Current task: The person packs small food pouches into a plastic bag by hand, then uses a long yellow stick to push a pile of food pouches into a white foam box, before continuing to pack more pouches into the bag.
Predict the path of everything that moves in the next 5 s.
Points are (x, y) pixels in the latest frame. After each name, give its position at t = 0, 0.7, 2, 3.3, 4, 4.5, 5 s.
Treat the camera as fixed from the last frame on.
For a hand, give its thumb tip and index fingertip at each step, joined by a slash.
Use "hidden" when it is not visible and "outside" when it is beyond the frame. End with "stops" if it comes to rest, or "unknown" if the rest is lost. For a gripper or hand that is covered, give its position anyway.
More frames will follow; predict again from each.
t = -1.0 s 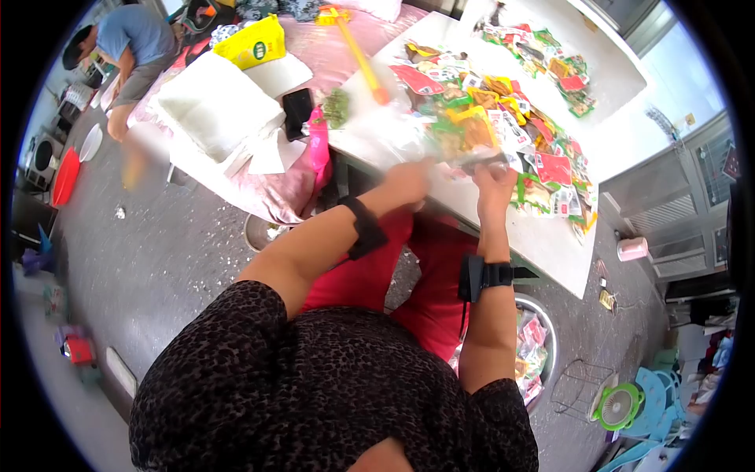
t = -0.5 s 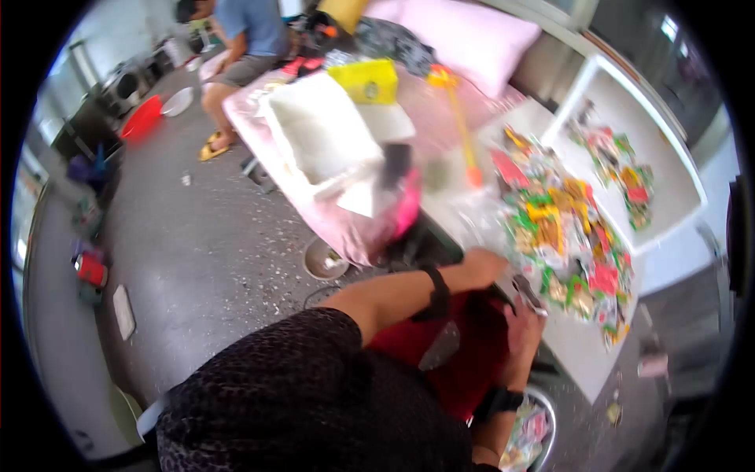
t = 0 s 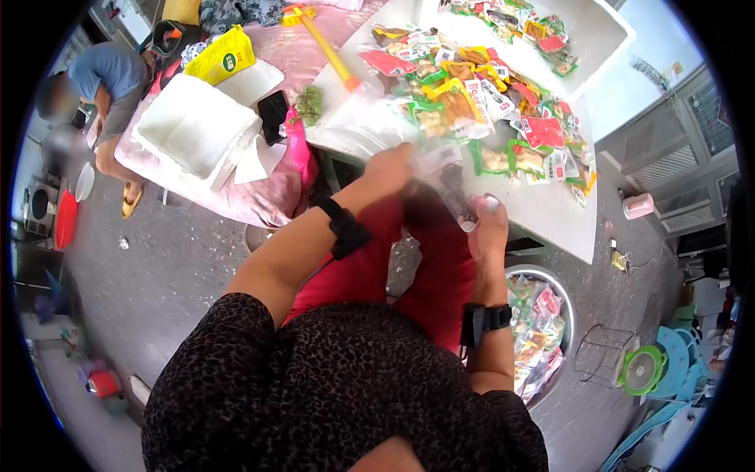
clear pouch of dark food with white label: (452, 186) (430, 158) (394, 135) (376, 127) (376, 127) (376, 127) hidden
clear pouch of dark food with white label: hidden hidden hidden (472, 157) (451, 162) (417, 139) (405, 146)
left hand: (410, 164)/(408, 157) (411, 166)/(410, 163) (394, 117)/(395, 106) (407, 170)/(403, 154) (407, 158)/(402, 157) (406, 155)/(401, 154) (431, 173)/(426, 170)
right hand: (482, 202)/(483, 193) (458, 162)/(456, 155) (449, 155)/(448, 150) (504, 179)/(506, 173) (482, 183)/(481, 179) (447, 158)/(447, 155) (440, 164)/(437, 161)

